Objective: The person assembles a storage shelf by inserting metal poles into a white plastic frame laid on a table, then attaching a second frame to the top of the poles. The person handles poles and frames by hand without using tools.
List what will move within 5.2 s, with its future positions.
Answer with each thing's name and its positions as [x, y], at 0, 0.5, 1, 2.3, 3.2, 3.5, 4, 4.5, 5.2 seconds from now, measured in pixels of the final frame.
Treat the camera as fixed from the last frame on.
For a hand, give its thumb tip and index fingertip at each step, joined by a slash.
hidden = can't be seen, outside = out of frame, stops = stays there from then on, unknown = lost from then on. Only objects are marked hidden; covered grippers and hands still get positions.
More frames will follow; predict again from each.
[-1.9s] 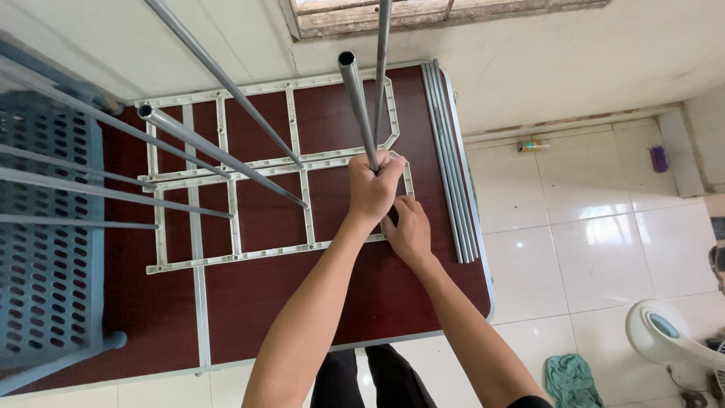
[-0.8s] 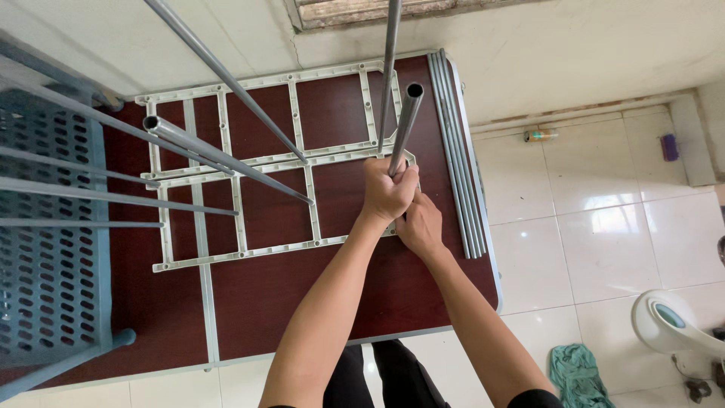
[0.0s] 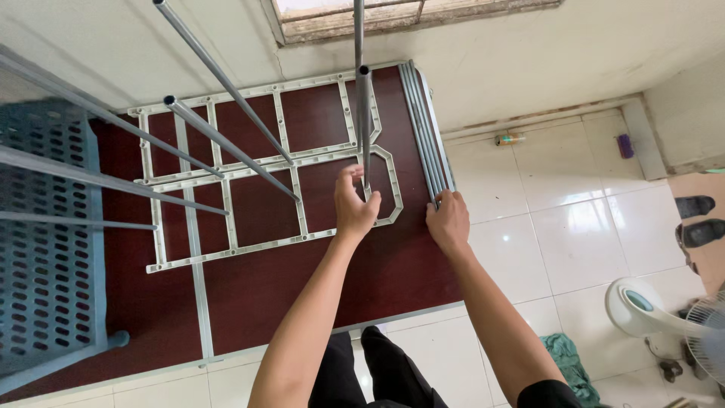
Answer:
gray metal pole: [420, 147] [415, 159] [452, 143] [412, 190] [391, 194] [392, 202] stops
gray metal pole: [425, 147] [425, 147] [425, 147] [425, 147] [425, 147] [425, 147] [425, 147] [415, 158] [459, 115]
left hand: [376, 191]/[362, 167] [371, 224]/[360, 203] [361, 228]/[348, 205] [350, 230]/[348, 208] [351, 231]/[349, 208] [354, 235]/[349, 209] [374, 257]/[374, 241] [408, 236]/[405, 222] [420, 226]/[419, 220]
right hand: [430, 204]/[439, 200] [416, 205]/[422, 207] [399, 210]/[403, 207] [379, 220]/[372, 216] [379, 219]/[375, 215] [375, 230]/[378, 216] [437, 233]/[449, 228] [424, 226]/[430, 229] [412, 231]/[411, 220]

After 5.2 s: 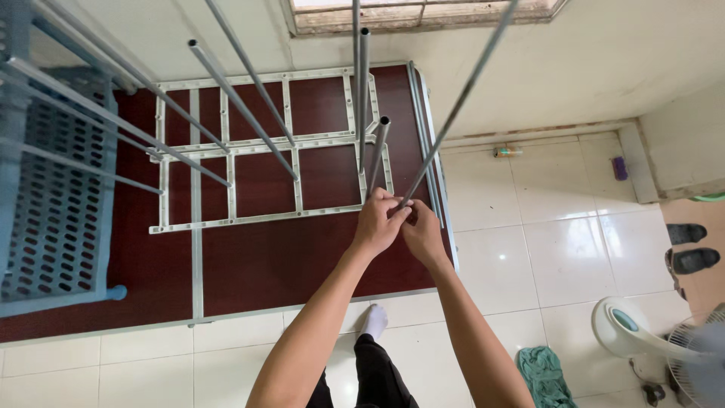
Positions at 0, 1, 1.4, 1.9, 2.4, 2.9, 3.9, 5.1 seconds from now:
gray metal pole: [455, 109] [413, 177] [394, 165] [362, 163] [350, 171] [329, 167] [284, 172] [219, 183]
left hand: [409, 210]/[409, 205] [278, 225]/[267, 197] [280, 212]/[282, 191] [281, 212]/[284, 192] [282, 211]/[285, 191] [283, 211]/[285, 191] [283, 218]/[277, 195] [411, 207]/[411, 190]
right hand: [402, 216]/[402, 206] [315, 212]/[315, 209] [312, 211]/[311, 208] [311, 210]/[309, 206] [312, 212]/[308, 208] [312, 209]/[308, 206] [303, 222]/[306, 205] [430, 198]/[438, 200]

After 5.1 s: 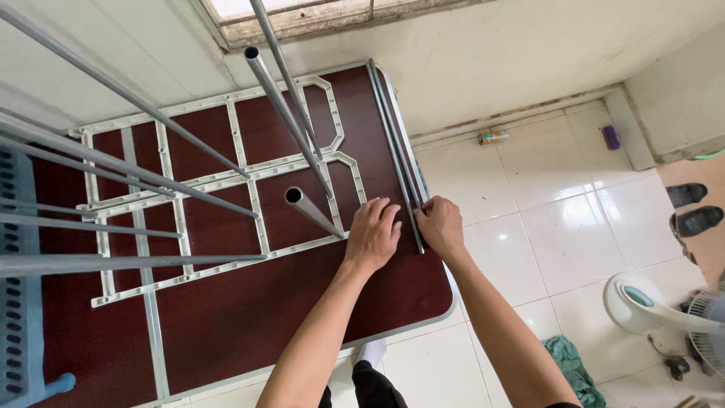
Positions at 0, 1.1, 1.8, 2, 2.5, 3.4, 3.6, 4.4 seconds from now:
gray metal pole: [404, 153] [481, 193] [290, 289] [277, 284] [220, 257] [153, 238] [144, 251] [132, 253]
left hand: [398, 223]/[395, 205] [362, 257]/[357, 251] [203, 305]/[198, 292] [186, 300]/[173, 281] [186, 297]/[176, 269] stops
right hand: [417, 209]/[426, 209] [333, 263]/[341, 258] [239, 292]/[232, 288] [217, 287]/[210, 287] [202, 273]/[194, 272] [196, 273]/[185, 273] [197, 276]/[183, 275] [203, 276]/[192, 270]

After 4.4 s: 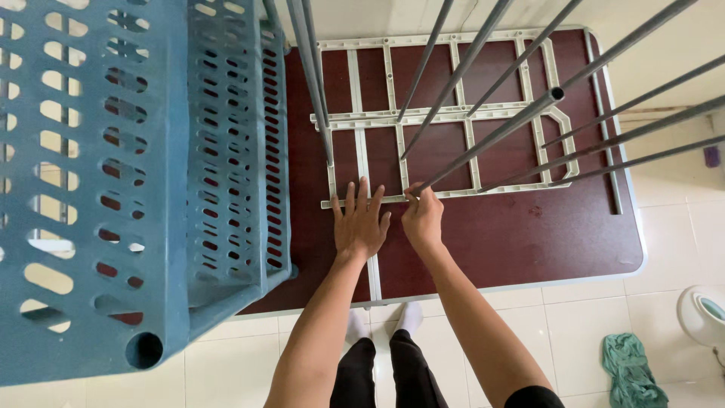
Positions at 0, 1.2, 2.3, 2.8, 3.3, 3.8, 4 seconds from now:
gray metal pole: [603, 122] [603, 122] [633, 128] outside [590, 164] [459, 137] [462, 138]
left hand: [388, 214]/[379, 186] [563, 209]/[571, 197] [559, 197]/[562, 187] [549, 217]/[551, 207] [413, 240]/[421, 221] [336, 222]/[333, 201] [331, 223]/[326, 200]
right hand: [415, 198]/[411, 189] [570, 200]/[572, 195] [581, 182]/[573, 181] [555, 207]/[563, 201] [421, 238]/[423, 226] [369, 207]/[365, 201] [364, 195]/[358, 189]

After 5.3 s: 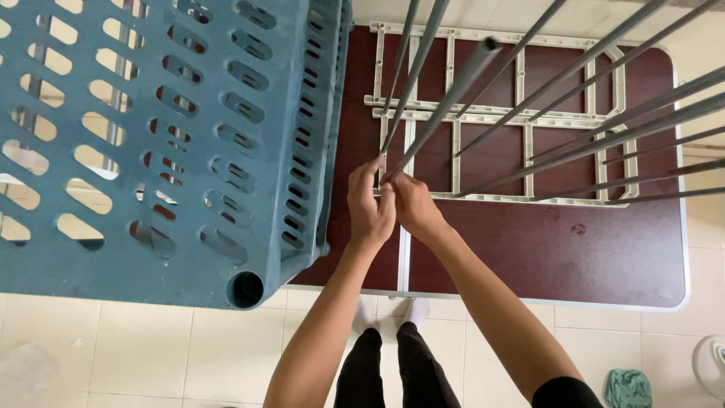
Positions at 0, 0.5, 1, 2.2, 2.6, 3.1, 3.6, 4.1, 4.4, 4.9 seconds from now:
gray metal pole: [668, 145] [668, 145] [668, 145] [668, 145] [668, 145] [668, 145] outside outside outside outside
gray metal pole: [674, 195] [674, 195] [674, 195] [674, 195] [674, 195] [674, 195] outside outside outside [717, 198]
gray metal pole: [634, 180] [634, 180] [634, 180] [634, 180] [634, 180] [634, 180] outside outside outside [687, 175]
gray metal pole: [595, 147] [595, 147] [595, 147] [595, 147] [595, 147] [595, 147] [637, 176] [707, 172] [708, 164] [611, 152]
gray metal pole: [439, 113] [397, 119] [386, 131] [407, 147] [407, 147] [407, 147] [454, 164] [527, 158] [527, 149] [578, 118]
white plastic ladder frame: [529, 160] [529, 160] [529, 160] [529, 160] [529, 160] [539, 157] [565, 165] [610, 170] [617, 168] [543, 158]
left hand: [384, 185]/[382, 162] [418, 150]/[397, 166] [413, 153]/[386, 179] [417, 219]/[403, 206] [461, 209]/[455, 187] [465, 201]/[458, 185] [490, 203]/[487, 196] [534, 205]/[532, 196] [538, 202]/[536, 192] [522, 231]/[525, 225]
right hand: [391, 190]/[389, 187] [407, 202]/[404, 193] [413, 201]/[400, 195] [533, 236]/[529, 226] [547, 215]/[562, 189] [540, 205]/[551, 194] [565, 211]/[570, 201] [606, 216]/[611, 207] [614, 212]/[621, 202] [563, 219]/[568, 217]

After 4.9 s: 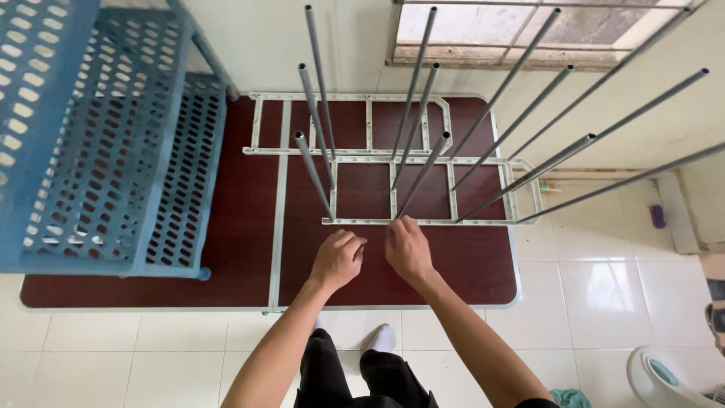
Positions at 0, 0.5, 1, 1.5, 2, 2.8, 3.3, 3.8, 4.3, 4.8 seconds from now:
white plastic ladder frame: [369, 125] [369, 125] [369, 125] [366, 125] [364, 123] [340, 55] outside outside outside [443, 176]
left hand: [360, 247]/[362, 241] [269, 197]/[271, 183] [268, 176]/[269, 152] [273, 174]/[279, 162] [280, 161]/[276, 156] [244, 83]/[230, 86] [194, 18]/[169, 25] [160, 41]/[124, 39] [244, 83]/[207, 73] [264, 239]/[238, 223]
right hand: [390, 233]/[392, 231] [291, 205]/[289, 179] [301, 178]/[308, 153] [309, 172]/[312, 147] [307, 163]/[312, 142] [276, 82]/[277, 54] outside outside [443, 93]/[416, 68] [421, 279]/[459, 225]

